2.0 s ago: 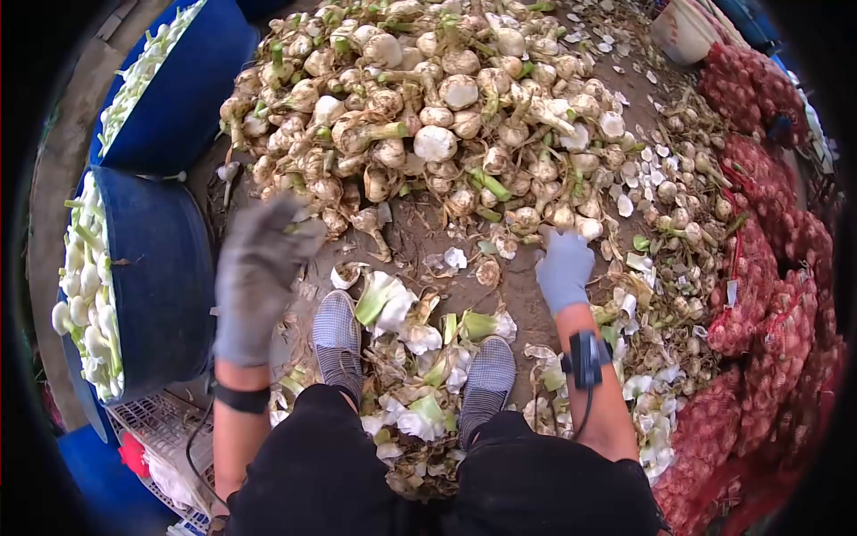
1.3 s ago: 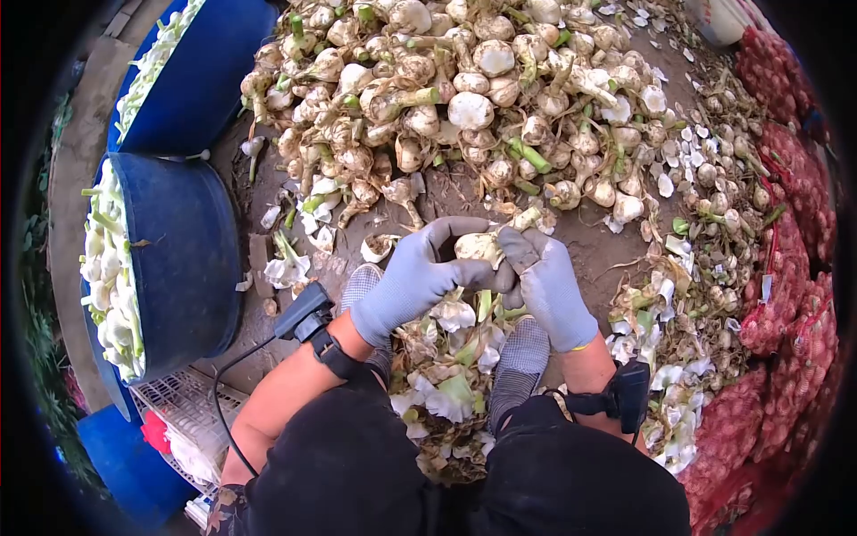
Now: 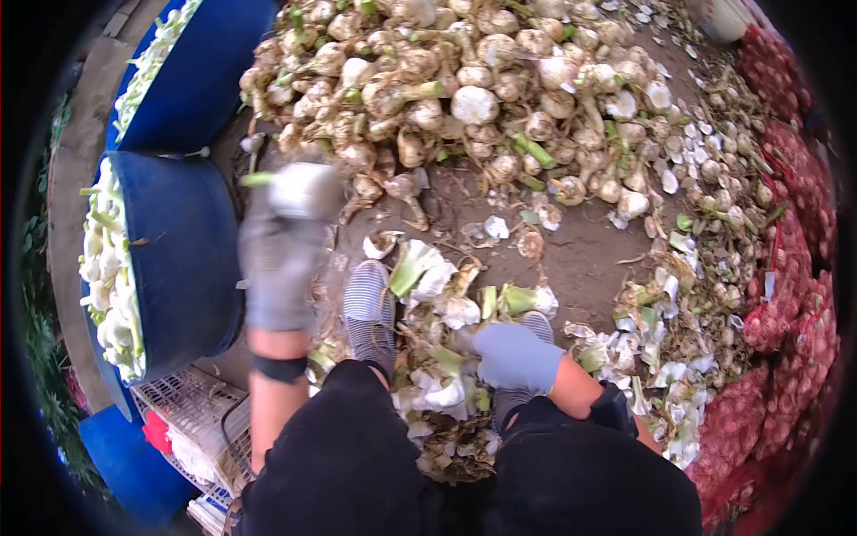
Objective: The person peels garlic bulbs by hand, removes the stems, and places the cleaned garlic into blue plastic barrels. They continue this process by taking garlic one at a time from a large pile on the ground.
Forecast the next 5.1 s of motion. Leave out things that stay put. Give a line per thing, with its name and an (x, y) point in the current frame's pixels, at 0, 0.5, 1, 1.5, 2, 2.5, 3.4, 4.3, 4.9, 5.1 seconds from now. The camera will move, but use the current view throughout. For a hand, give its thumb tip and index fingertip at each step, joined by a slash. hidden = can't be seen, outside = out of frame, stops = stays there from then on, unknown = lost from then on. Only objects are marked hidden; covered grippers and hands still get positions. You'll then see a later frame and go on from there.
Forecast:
garlic bulb with stem: (569, 190) (527, 211) (465, 249) (461, 253) (448, 232) (439, 251) (398, 222) hidden hidden hidden
garlic bulb with stem: (503, 169) (503, 169) (503, 169) (503, 169) (503, 169) (503, 169) (503, 169) (503, 169) (494, 228) (510, 231)
left hand: (266, 186)/(293, 162) (411, 213)/(400, 164) (482, 276)/(474, 222) (467, 275)/(474, 225) (455, 254)/(453, 204) (465, 260)/(460, 230) (372, 197)/(397, 203) (124, 61)/(177, 29) (508, 251)/(505, 198) (518, 263)/(519, 200)
right hand: (468, 361)/(475, 350) (538, 213)/(537, 201) (483, 225)/(483, 254) (482, 247)/(474, 245) (470, 253)/(473, 232) (468, 281)/(457, 270) (443, 285)/(463, 256) (514, 226)/(504, 201) (532, 225)/(529, 203) (539, 217)/(528, 234)

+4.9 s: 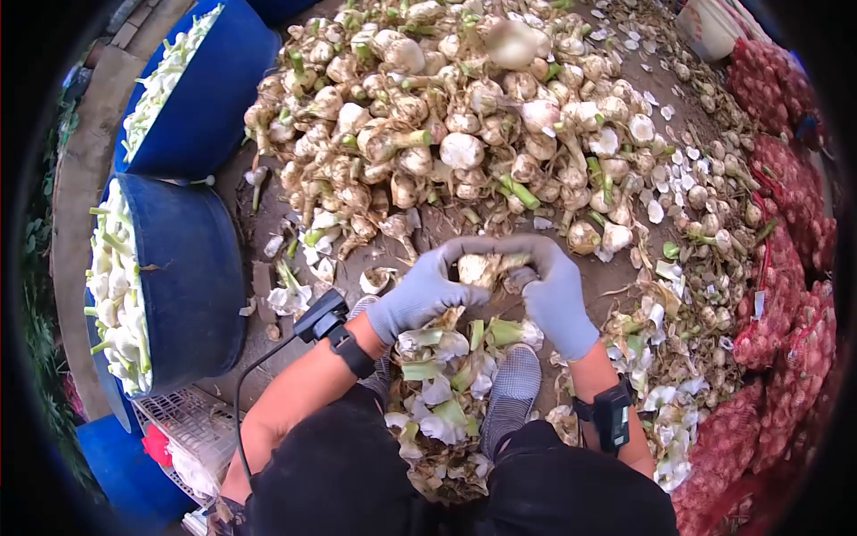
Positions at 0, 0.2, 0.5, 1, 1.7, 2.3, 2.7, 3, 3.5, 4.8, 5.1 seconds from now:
garlic bulb with stem: (477, 269) (491, 273) (475, 269) (468, 272) (446, 301) (373, 207) hidden hidden hidden hidden hidden
garlic bulb with stem: (583, 237) (583, 237) (583, 237) (583, 237) (583, 237) (583, 237) (581, 238) (478, 268) (463, 277) (446, 240) (301, 145)
left hand: (488, 292)/(487, 241) (497, 302)/(499, 245) (472, 276)/(481, 243) (477, 292)/(478, 241) (439, 241)/(434, 222) (317, 189)/(351, 176) (439, 198)/(442, 174) (496, 301)/(492, 244) (457, 267)/(485, 249) (405, 232)/(433, 206) (254, 168)/(284, 139)
right hand: (512, 266)/(509, 246) (516, 261)/(507, 275) (507, 265)/(497, 271) (496, 268)/(489, 286) (469, 316)/(453, 303) (479, 375)/(462, 358) (581, 253)/(577, 232) (532, 251)/(519, 241) (503, 273)/(498, 272) (543, 276)/(544, 285) (515, 330)/(520, 308)

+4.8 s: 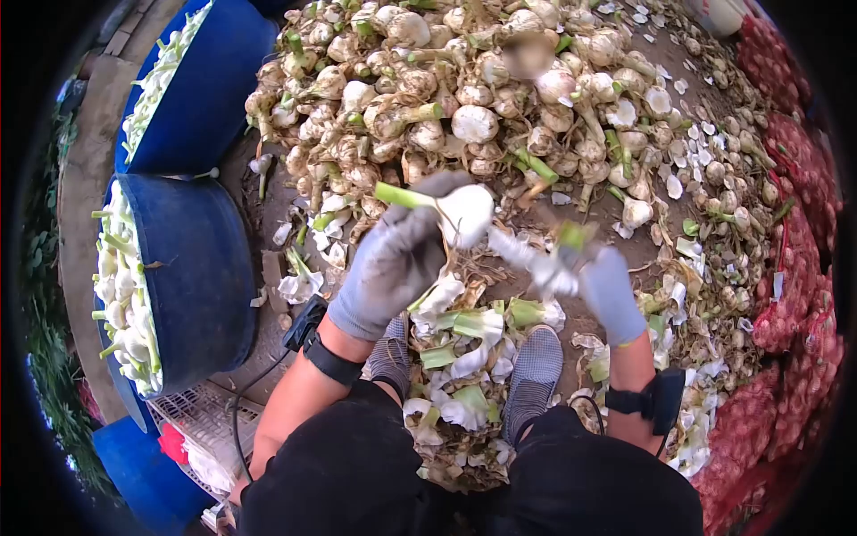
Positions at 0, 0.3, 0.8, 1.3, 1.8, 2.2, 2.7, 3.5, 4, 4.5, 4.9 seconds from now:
garlic bulb with stem: (465, 214) (303, 122) hidden hidden hidden hidden hidden hidden hidden hidden hidden
pink-tinged garlic bulb: (556, 83) (556, 83) (553, 108) (491, 247) (485, 241) (467, 227) (411, 212) hidden hidden hidden hidden
garlic bulb with long dry stem: hidden hidden hidden hidden hidden (587, 278) (587, 278) (512, 254) (501, 249) (482, 228) (483, 238)
left hand: (420, 207)/(449, 180) (253, 150)/(284, 118) (478, 179)/(465, 140) (506, 279)/(504, 220) (462, 217)/(500, 201) (453, 210)/(459, 185) (369, 176)/(416, 172) (521, 284)/(521, 236) (520, 283)/(505, 216) (462, 214)/(493, 202) (486, 255)/(490, 212)
right hand: (565, 253)/(566, 262) (538, 310)/(543, 287) (545, 119)/(550, 92) (511, 230)/(509, 255) (520, 246)/(523, 237) (497, 266)/(485, 250) (492, 365)/(471, 354) (543, 254)/(536, 225) (524, 226)/(519, 262) (515, 232)/(509, 250) (513, 230)/(498, 252)

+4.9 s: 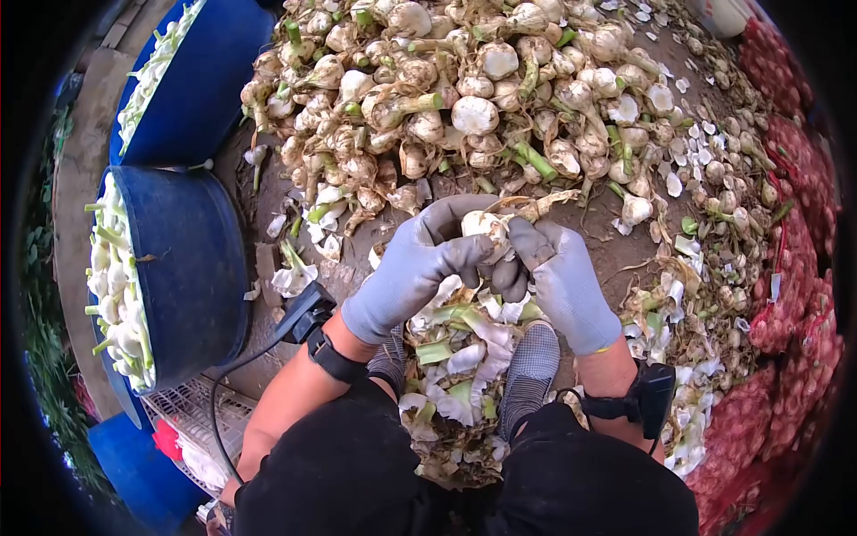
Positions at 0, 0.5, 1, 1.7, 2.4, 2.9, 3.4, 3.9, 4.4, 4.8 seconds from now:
garlic bulb with long dry stem: (483, 232) (480, 237) (467, 218) (433, 204) outside hidden hidden hidden hidden hidden
garlic bulb with green stem: (636, 209) (636, 209) (636, 209) (636, 209) (636, 209) (520, 252) (488, 241) (468, 229) (465, 233) (404, 185)
left hand: (487, 249)/(490, 205) (482, 255)/(489, 209) (457, 201)/(455, 171) (409, 188)/(443, 181) (164, 79)/(214, 32) (532, 288)/(528, 214) (505, 276)/(508, 212) (458, 234)/(473, 193) (486, 239)/(482, 203) (372, 169)/(416, 154)
right hand: (515, 224)/(499, 246) (523, 248)/(521, 241) (498, 254)/(491, 254) (483, 357)/(474, 328) (567, 262)/(576, 231) (540, 259)/(541, 225) (521, 231)/(507, 255) (512, 238)/(514, 229) (503, 275)/(487, 256) (494, 342)/(495, 319)

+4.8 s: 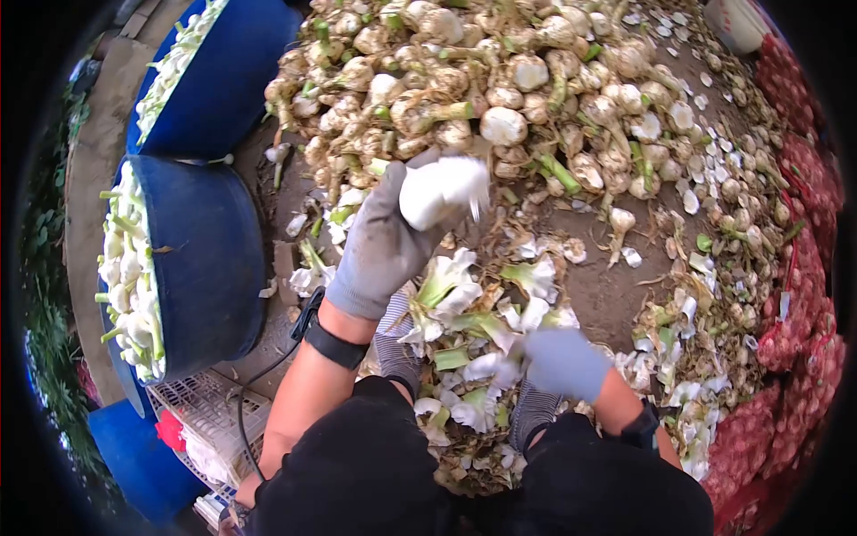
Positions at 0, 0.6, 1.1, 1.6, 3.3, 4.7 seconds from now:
garlic bulb with green stem: (437, 193) (443, 210) hidden hidden hidden hidden
garlic bulb with dry stem: (621, 220) (621, 220) (621, 220) (517, 246) hidden hidden
garlic bulb with long stem: (432, 204) (432, 204) (432, 204) (432, 204) hidden (412, 255)
left hand: (407, 175)/(450, 163) (408, 181)/(437, 183) (484, 188)/(486, 169) (524, 278)/(522, 222) (223, 274)/(235, 240) (364, 280)/(388, 233)
right hand: (514, 351)/(515, 328) (493, 381)/(452, 366) (619, 244)/(628, 236) (541, 234)/(528, 249) (439, 267)/(438, 251) (409, 262)/(405, 257)

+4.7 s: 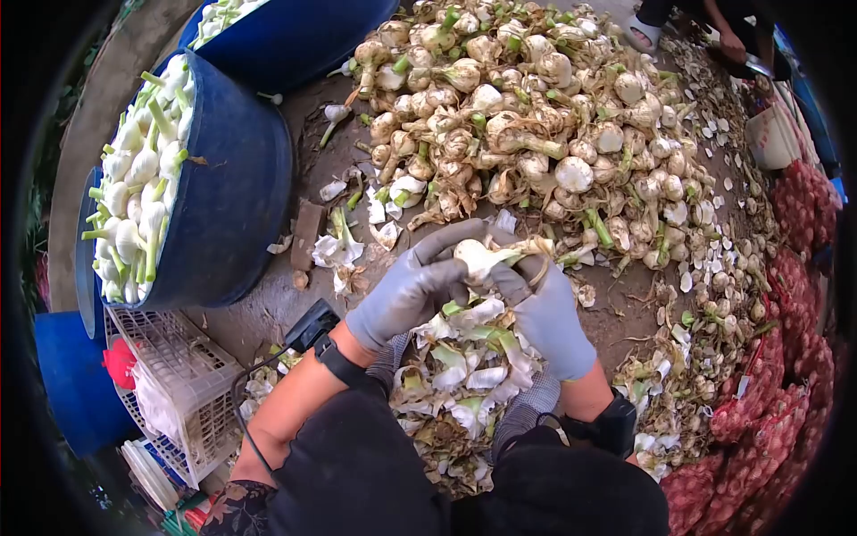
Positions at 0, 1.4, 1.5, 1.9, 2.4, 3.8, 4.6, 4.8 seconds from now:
garlic bulb with long stem: (474, 259) (491, 287) (496, 275) (483, 263) outside hidden hidden hidden
garlic bulb with stem: hidden hidden hidden hidden hidden (552, 293) (543, 307) (534, 302)
left hand: (462, 268)/(482, 233) (498, 306)/(506, 261) (508, 305)/(508, 265) (477, 247)/(485, 230) (305, 38)/(348, 23) (560, 325)/(567, 272) (557, 333)/(555, 270) (549, 293)/(545, 260)
right hand: (499, 265)/(491, 259) (551, 264)/(539, 246) (543, 259)/(536, 238) (529, 263)/(525, 250) (477, 286)/(474, 270) (571, 305)/(554, 307) (562, 316)/(555, 304) (544, 325)/(539, 314)

